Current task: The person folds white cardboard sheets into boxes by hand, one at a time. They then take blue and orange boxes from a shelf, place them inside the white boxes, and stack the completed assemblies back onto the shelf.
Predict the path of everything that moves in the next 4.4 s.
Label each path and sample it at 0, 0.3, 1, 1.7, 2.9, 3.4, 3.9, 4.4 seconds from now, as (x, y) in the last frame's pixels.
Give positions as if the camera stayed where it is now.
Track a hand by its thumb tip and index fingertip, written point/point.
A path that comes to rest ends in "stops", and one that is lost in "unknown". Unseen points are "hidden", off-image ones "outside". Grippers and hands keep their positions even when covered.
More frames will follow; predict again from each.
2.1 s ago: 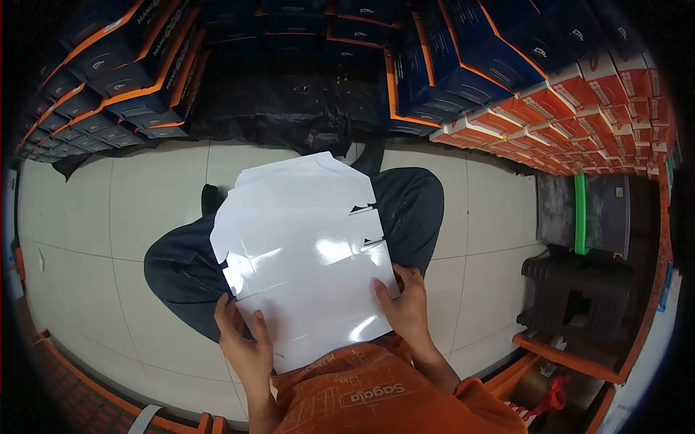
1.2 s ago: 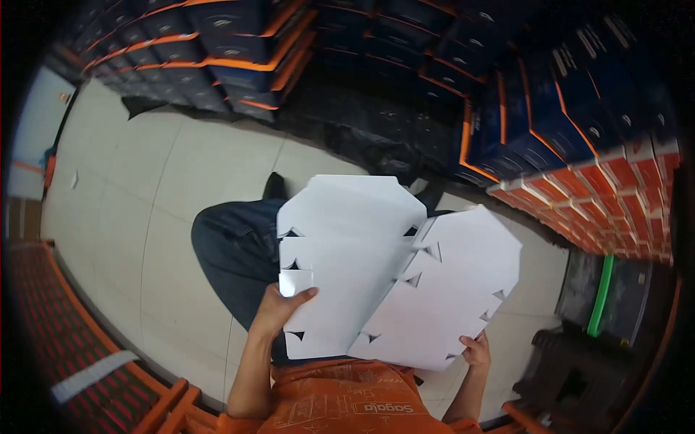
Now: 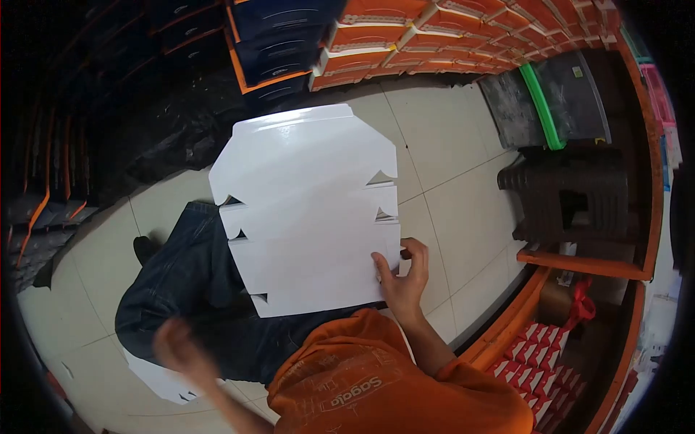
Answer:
thick stack of white cardboard blanks: (309, 212) (313, 206) (303, 210) (297, 215) (290, 209) (346, 205) (303, 211) (306, 210)
left hand: (181, 333)/(172, 321) (261, 259)/(250, 253) (292, 295)/(286, 281) (275, 301)/(277, 287) (236, 268)/(250, 235) (323, 199)/(270, 187) (235, 177)/(235, 173) (264, 175)/(234, 156)
right hand: (378, 257)/(402, 240) (363, 285)/(371, 281) (352, 238)/(366, 217) (333, 215)/(366, 204) (304, 221)/(357, 184) (443, 244)/(398, 217) (328, 134)/(361, 105) (418, 144)/(373, 115)

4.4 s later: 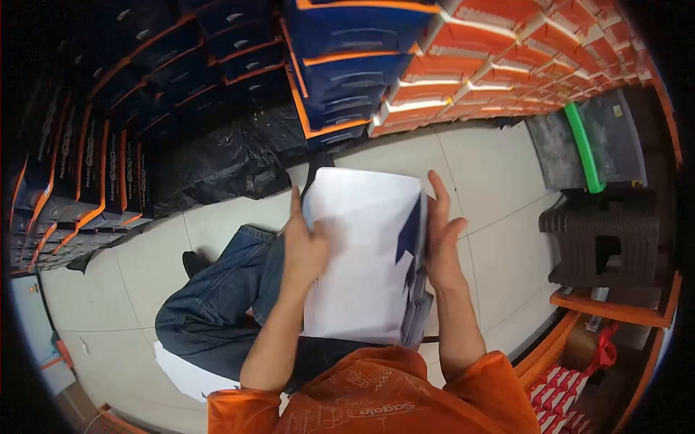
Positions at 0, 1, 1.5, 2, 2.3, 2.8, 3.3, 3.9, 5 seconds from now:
thick stack of white cardboard blanks: (362, 258) (352, 229) (324, 228) (367, 233) (363, 237) (364, 238) (357, 247) (380, 242) (379, 255)
left hand: (324, 219)/(295, 196) (333, 322)/(332, 312) (327, 322)/(323, 310) (337, 306)/(331, 303) (314, 342)/(291, 319) (352, 316)/(358, 291) (344, 324)/(357, 300) (374, 325)/(353, 315) (320, 292)/(341, 276)
right hand: (466, 217)/(428, 175) (402, 303)/(431, 286) (350, 322)/(394, 291) (405, 359)/(409, 334) (385, 318)/(373, 303) (382, 314)/(374, 298) (408, 306)/(395, 288) (401, 321)/(404, 306) (438, 273)/(418, 269)

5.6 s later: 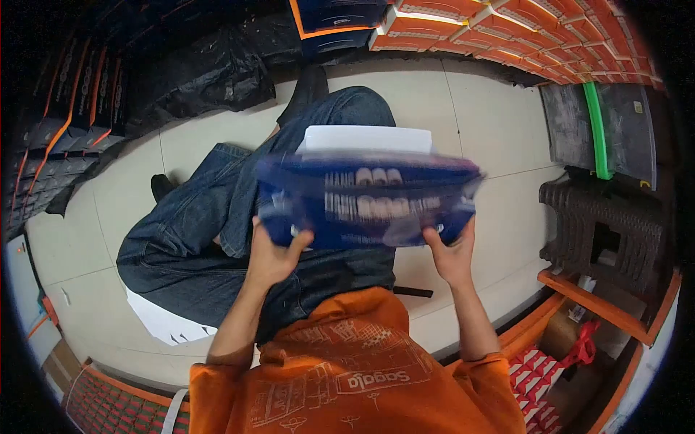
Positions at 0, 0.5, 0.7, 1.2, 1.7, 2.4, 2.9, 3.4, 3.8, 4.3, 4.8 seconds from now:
thick stack of white cardboard blanks: (369, 197) (326, 189) (326, 190) (337, 226) (329, 284) (355, 267) (362, 208) (355, 229) (360, 222) (373, 185) (357, 185)
left hand: (312, 245)/(302, 229) (312, 222)/(276, 215) (312, 228)/(276, 219) (297, 233)/(296, 223) (304, 263)/(325, 227) (341, 223)/(334, 216) (326, 162)/(348, 131) (356, 195)/(351, 173) (360, 159)/(349, 152) (293, 122)/(296, 113) (268, 98)/(245, 77)
right hand: (415, 239)/(434, 213) (330, 181)/(317, 151) (313, 172)/(324, 125) (349, 315)/(361, 274) (386, 253)/(355, 224) (363, 286)/(347, 257) (432, 161)/(423, 146) (356, 263)/(355, 211) (387, 146)/(404, 157) (425, 160)/(430, 126) (416, 127)/(448, 94)

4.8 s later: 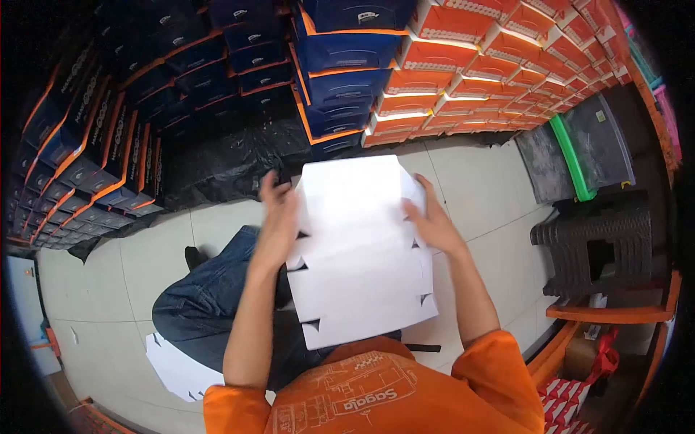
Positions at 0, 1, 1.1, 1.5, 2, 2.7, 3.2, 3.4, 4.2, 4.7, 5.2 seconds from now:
thick stack of white cardboard blanks: (358, 252) (261, 276) (263, 273) (265, 278) (229, 268) stops
blue and orange folding box: hidden hidden hidden hidden (254, 280) (264, 260) (250, 305) (236, 300) (241, 308) (236, 317) (250, 290)
left hand: (294, 194)/(274, 176) (272, 299)/(253, 299) (276, 292)/(252, 299) (337, 299)/(299, 279) (252, 297)/(265, 288) (268, 330)/(269, 318) (249, 347)/(247, 340) (243, 363)/(235, 349) (269, 336)/(270, 328) (232, 300)/(231, 284) (275, 298)/(258, 275)
right hand: (398, 206)/(422, 175) (290, 306)/(310, 270) (290, 304)/(314, 269) (328, 328)/(318, 275) (336, 288)/(348, 258) (287, 272)/(296, 227) (283, 336)/(255, 302) (290, 318)/(253, 251) (254, 331)/(241, 308) (264, 331)/(254, 306) (288, 303)/(251, 274)

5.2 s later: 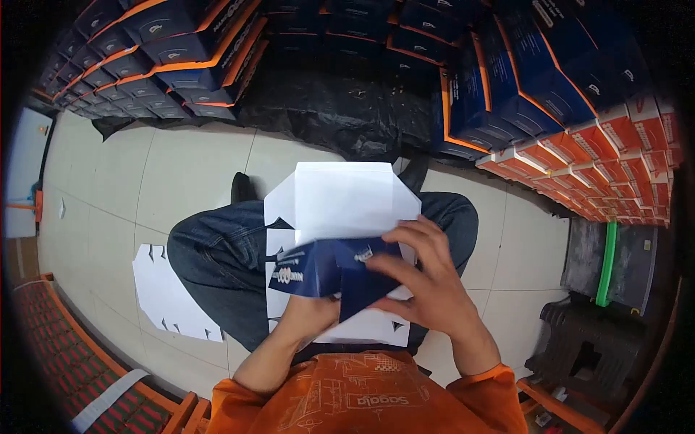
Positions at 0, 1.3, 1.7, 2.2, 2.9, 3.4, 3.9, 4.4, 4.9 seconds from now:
blue and orange folding box: (339, 273) (294, 266) (292, 74) stops
left hand: (363, 292)/(350, 257) (220, 245)/(276, 196) (403, 286)/(382, 257) (383, 288)/(373, 285) (252, 119)/(239, 107) (282, 148)/(257, 125) (173, 150)/(162, 156) (195, 90)/(166, 112) (189, 92)/(185, 118)
right hand: (381, 305)/(367, 264) (316, 292)/(347, 233) (308, 93)/(321, 99) (306, 72)/(323, 69) (453, 211)/(449, 209) (448, 249)/(444, 246) (348, 133)/(359, 102) (192, 46)/(226, 36) outside

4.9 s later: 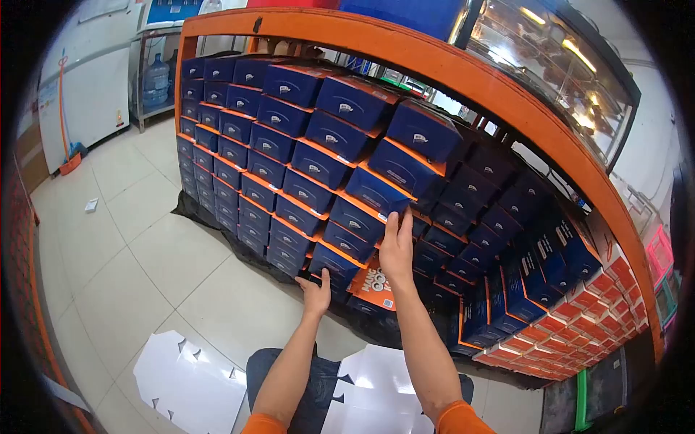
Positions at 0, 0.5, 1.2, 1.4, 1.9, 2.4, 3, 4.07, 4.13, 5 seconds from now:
blue and orange folding box: hidden hidden (419, 402) (424, 389) (428, 396) (413, 414) (420, 411) (406, 415) (406, 413) (421, 414)
left hand: (327, 268)/(296, 276) (372, 356)/(351, 335) (423, 417)/(421, 417) (438, 415)/(436, 402) outside/(452, 417) (413, 431)/(406, 431) outside (410, 416)/(409, 402) (410, 414)/(408, 399) (406, 426)/(409, 394)
right hand: (395, 212)/(408, 200) (459, 206)/(462, 192) outside outside/(453, 432) (436, 433)/(446, 421) outside/(423, 417) (456, 431)/(457, 418) (420, 427)/(424, 413) (422, 427)/(426, 410) (428, 416)/(429, 391)

